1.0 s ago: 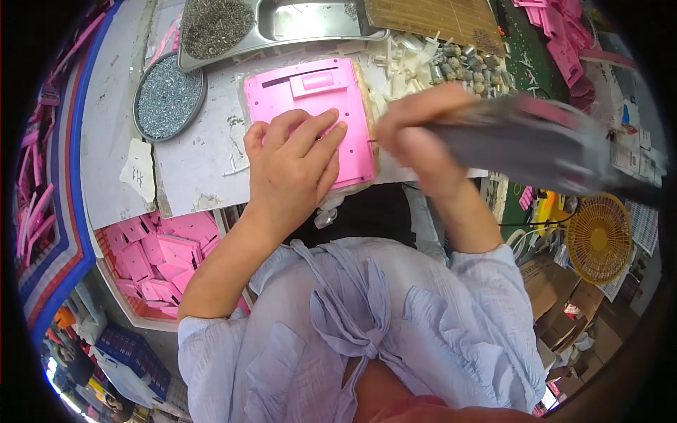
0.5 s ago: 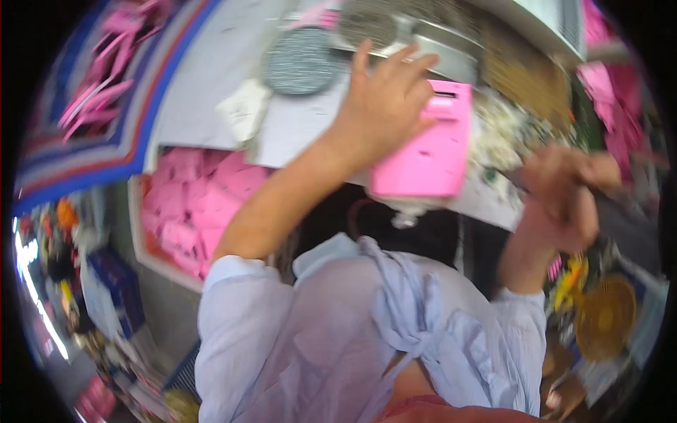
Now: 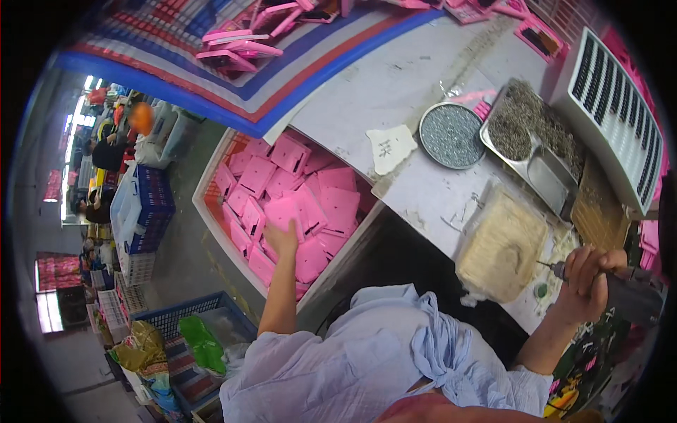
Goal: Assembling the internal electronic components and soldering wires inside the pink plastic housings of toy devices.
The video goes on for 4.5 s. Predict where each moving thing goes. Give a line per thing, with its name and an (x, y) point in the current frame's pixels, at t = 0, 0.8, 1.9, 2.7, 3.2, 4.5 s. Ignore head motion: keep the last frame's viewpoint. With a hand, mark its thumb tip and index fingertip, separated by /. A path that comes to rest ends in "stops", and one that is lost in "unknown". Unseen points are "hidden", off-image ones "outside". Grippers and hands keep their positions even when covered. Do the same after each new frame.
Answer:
dark gray electric screwdriver: (630, 295) (647, 289) hidden hidden hidden (601, 99)
open pink toy housing with circuit board: hidden (212, 21) (500, 242) stops
left hand: (284, 219)/(265, 216) (192, 16)/(184, 18) (459, 279)/(475, 276) (464, 282)/(484, 274) (451, 275)/(455, 271) (439, 265)/(447, 258)
right hand: (601, 281)/(604, 260) (612, 284)/(624, 254) (527, 257)/(527, 267) (528, 273)/(530, 273) (473, 284)/(484, 268) (639, 144)/(642, 143)

